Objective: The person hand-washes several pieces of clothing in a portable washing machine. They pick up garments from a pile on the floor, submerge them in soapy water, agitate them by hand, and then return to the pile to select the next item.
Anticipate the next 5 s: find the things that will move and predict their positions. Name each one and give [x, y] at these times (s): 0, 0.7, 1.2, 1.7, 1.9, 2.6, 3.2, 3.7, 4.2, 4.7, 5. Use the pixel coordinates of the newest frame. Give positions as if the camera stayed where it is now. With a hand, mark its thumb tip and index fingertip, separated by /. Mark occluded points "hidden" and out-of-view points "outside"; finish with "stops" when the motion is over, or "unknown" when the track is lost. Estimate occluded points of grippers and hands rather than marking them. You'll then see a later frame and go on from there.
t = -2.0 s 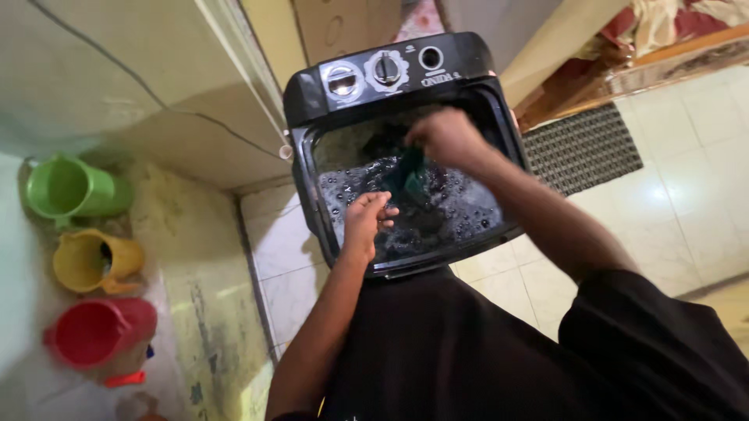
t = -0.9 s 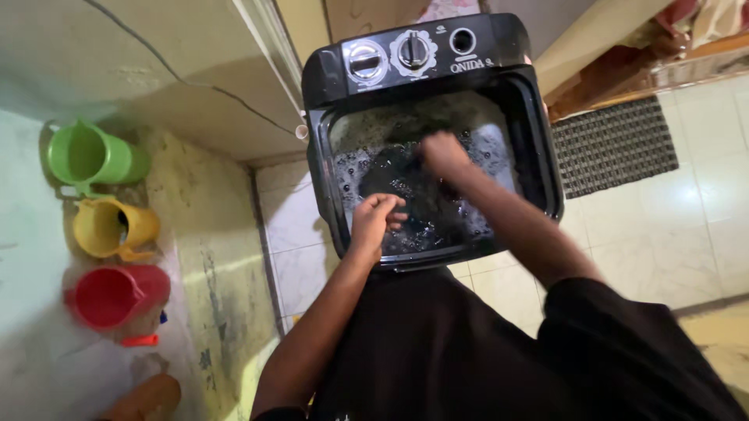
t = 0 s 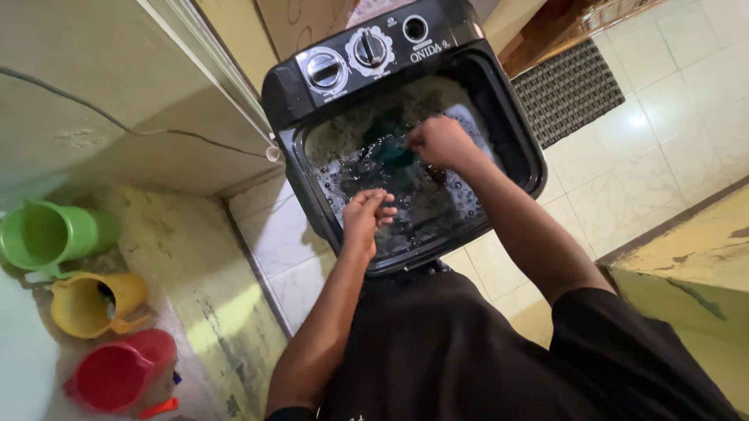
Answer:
dark teal green garment: [397, 156] [479, 194] [479, 194] [479, 194] [479, 194] hidden hidden hidden hidden hidden hidden
left hand: [379, 193]/[383, 193] [401, 198]/[406, 197] [467, 238]/[467, 235] [438, 219]/[437, 209] [442, 220]/[458, 203] [515, 156]/[502, 138] outside outside outside outside outside
right hand: [419, 143]/[407, 140] [468, 157]/[458, 155] [618, 117]/[621, 118] [508, 174]/[501, 168] [535, 186]/[530, 178] [543, 211]/[555, 171] outside outside outside outside outside

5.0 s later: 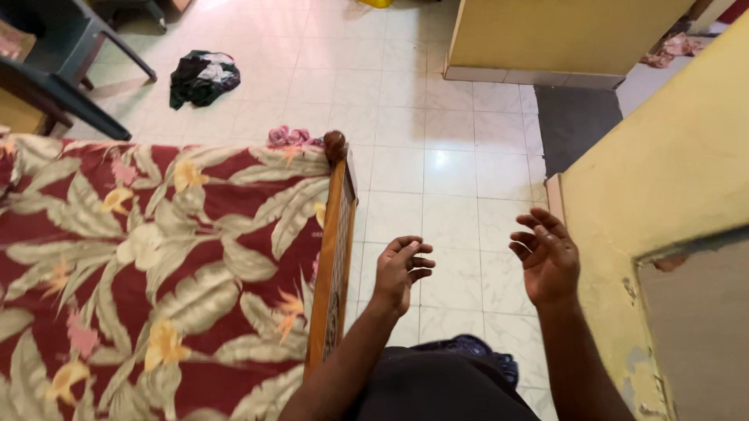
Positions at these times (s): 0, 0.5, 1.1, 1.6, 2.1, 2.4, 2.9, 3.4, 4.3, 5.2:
left hand: [413, 243]/[418, 241] [415, 74]/[418, 75] outside outside outside outside outside outside outside [139, 39]/[145, 42]
right hand: [543, 228]/[537, 210] [510, 37]/[502, 33] outside outside outside outside outside outside outside [178, 55]/[183, 54]

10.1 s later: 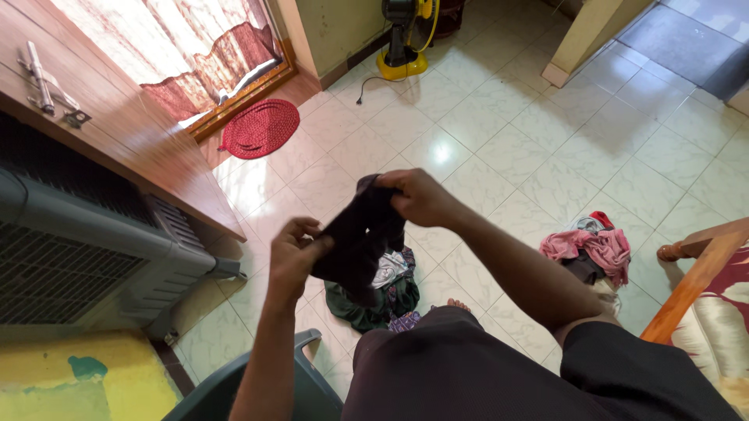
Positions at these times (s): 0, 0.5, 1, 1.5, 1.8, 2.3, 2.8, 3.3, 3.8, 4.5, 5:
black underwear: [360, 240] [351, 249] [358, 246] [358, 234] [358, 233] [365, 237] [490, 164] [545, 111] [613, 62] outside outside
left hand: [325, 239]/[320, 228] [282, 229]/[281, 219] [298, 253]/[292, 243] [300, 243]/[293, 234] [301, 246]/[297, 231] [306, 218]/[318, 212] [425, 187]/[417, 176] [527, 92]/[515, 100] [618, 46]/[610, 50] outside outside
right hand: [398, 199]/[373, 189] [396, 216]/[371, 221] [405, 217]/[389, 227] [404, 212]/[379, 189] [408, 204]/[381, 181] [425, 216]/[425, 214] [524, 137]/[528, 126] [573, 78]/[573, 74] [617, 51]/[621, 36] outside outside

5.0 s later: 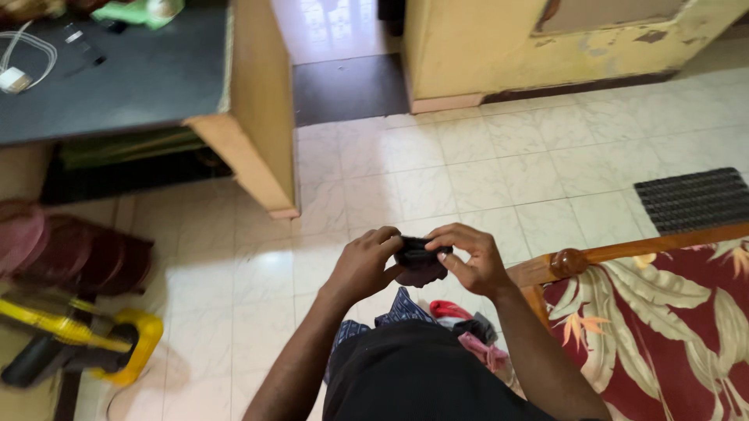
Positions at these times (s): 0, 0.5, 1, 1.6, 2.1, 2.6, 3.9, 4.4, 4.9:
black underwear: [420, 261] [472, 128] [517, 62] outside outside outside outside outside outside
left hand: [403, 267]/[401, 251] [463, 119]/[471, 104] [526, 53]/[525, 62] [614, 3]/[608, 8] outside outside outside outside outside
right hand: [442, 255]/[431, 248] [491, 108]/[492, 97] [539, 45]/[542, 35] outside outside outside outside outside outside

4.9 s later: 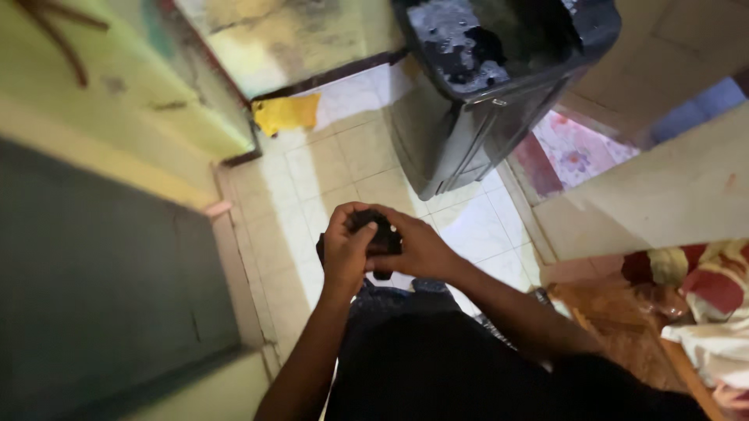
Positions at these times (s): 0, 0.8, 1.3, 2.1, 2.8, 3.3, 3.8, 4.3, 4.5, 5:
black underwear: [377, 237] outside outside [459, 8] outside [465, 5] outside [469, 44] [471, 39] outside
left hand: [370, 224]/[365, 207] outside outside outside outside outside outside outside outside outside
right hand: [370, 262]/[369, 206] outside [481, 8]/outside [459, 13]/[464, 11] outside [467, 12]/[467, 6] outside [447, 42]/[452, 48] [452, 37]/[456, 41] outside

